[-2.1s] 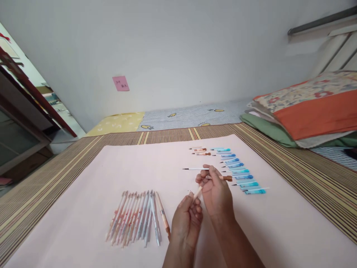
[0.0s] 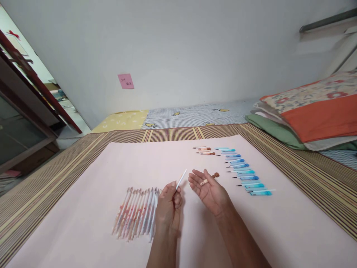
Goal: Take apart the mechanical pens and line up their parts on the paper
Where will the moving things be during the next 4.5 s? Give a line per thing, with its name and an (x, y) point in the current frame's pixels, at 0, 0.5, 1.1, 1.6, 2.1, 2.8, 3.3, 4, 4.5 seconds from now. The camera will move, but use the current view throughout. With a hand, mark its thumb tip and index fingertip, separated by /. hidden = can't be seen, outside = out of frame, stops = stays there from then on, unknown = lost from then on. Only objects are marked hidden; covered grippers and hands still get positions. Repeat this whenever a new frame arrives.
peach pen lower barrel: (175, 191) (175, 191) (180, 189) (197, 176) (201, 167) (204, 158) stops
white pen refill: (181, 179) (181, 179) (187, 181) (202, 173) (204, 165) (206, 158) stops
left hand: (177, 182)/(176, 188) (177, 182)/(176, 188) (182, 182)/(181, 187) (181, 180)/(182, 182) (174, 180)/(174, 182) (173, 180)/(174, 181) (159, 178)/(161, 177) (159, 179)/(160, 178) (162, 179)/(163, 179)
right hand: (203, 168)/(195, 172) (199, 174)/(197, 175) (197, 174)/(195, 176) (201, 169)/(205, 173) unknown

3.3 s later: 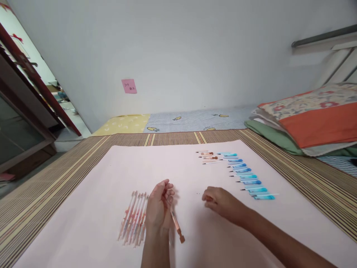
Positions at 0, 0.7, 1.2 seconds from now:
right hand: (208, 200)/(206, 203) (214, 168)/(212, 171) (216, 153)/(216, 158)

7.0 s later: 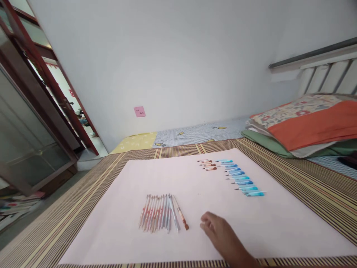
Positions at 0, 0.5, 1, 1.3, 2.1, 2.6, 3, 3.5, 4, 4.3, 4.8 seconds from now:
peach pen with brown top: (181, 214) (180, 211) (192, 193) (197, 185) (199, 185) (199, 185) (198, 185) (197, 186) (203, 185) (207, 185) (209, 187)
right hand: (204, 221)/(203, 223) (185, 219)/(183, 216) (197, 185)/(199, 190) (205, 181)/(206, 185) (195, 183)/(194, 186) (195, 183)/(194, 187) (193, 184)/(192, 185) (194, 184)/(192, 186) (196, 184)/(195, 184) (199, 184)/(199, 184) (198, 182)/(198, 184)

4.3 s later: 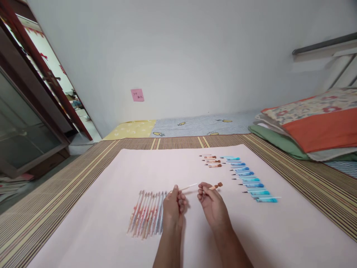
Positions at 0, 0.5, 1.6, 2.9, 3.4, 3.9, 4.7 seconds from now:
peach pen with brown top: (213, 188) (215, 190) (221, 192) (218, 190) (214, 189) (217, 188) (217, 191)
peach pen lower barrel: (174, 191) (175, 193) (178, 191) (180, 186) (180, 191) (181, 191) (188, 192)
white pen refill: (189, 187) (192, 188) (200, 186) (196, 188) (192, 188) (191, 183) (200, 191)
left hand: (178, 182)/(180, 192) (181, 184)/(182, 194) (175, 182)/(177, 194) (176, 186)/(177, 187) (185, 187)/(182, 189) (182, 188)/(180, 191) (194, 189)/(193, 190)
right hand: (203, 185)/(202, 184) (202, 183)/(201, 184) (210, 183)/(208, 184) (206, 183)/(204, 183) (201, 183)/(199, 184) (209, 181)/(205, 185) (207, 184)/(204, 184)

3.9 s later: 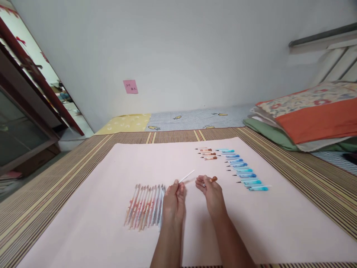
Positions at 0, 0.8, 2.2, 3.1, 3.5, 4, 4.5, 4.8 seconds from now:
peach pen with brown top: (211, 180) (212, 183) hidden (213, 169) (208, 165) (210, 163) (222, 162) (213, 166)
peach pen lower barrel: (177, 184) (184, 185) (211, 165) (207, 170) (204, 161) (206, 162) stops
white pen refill: (187, 176) (196, 183) (217, 159) hidden hidden hidden hidden hidden
left hand: (178, 181)/(175, 184) (190, 181)/(189, 182) (180, 180)/(181, 180) stops
right hand: (204, 173)/(200, 177) (203, 176)/(199, 177) (214, 155)/(216, 155) (214, 168)/(213, 168) (211, 164)/(210, 162) (213, 162)/(211, 161) (222, 163)/(221, 163) (217, 167)/(214, 168)

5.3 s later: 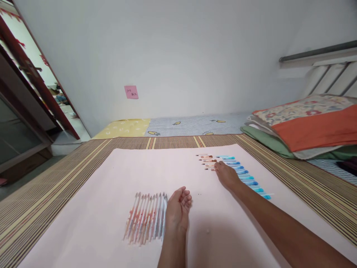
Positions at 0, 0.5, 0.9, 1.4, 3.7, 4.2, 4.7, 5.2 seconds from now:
pale blue-grey pen: hidden hidden hidden hidden (170, 215) (216, 239) (232, 244) (212, 181)
right hand: (217, 168)/(216, 169) (212, 213)/(208, 216) (212, 228)/(208, 234) (216, 194)/(214, 198) (176, 227)/(175, 223) (233, 248)/(233, 260) (255, 231)/(248, 237) (220, 177)/(213, 179)

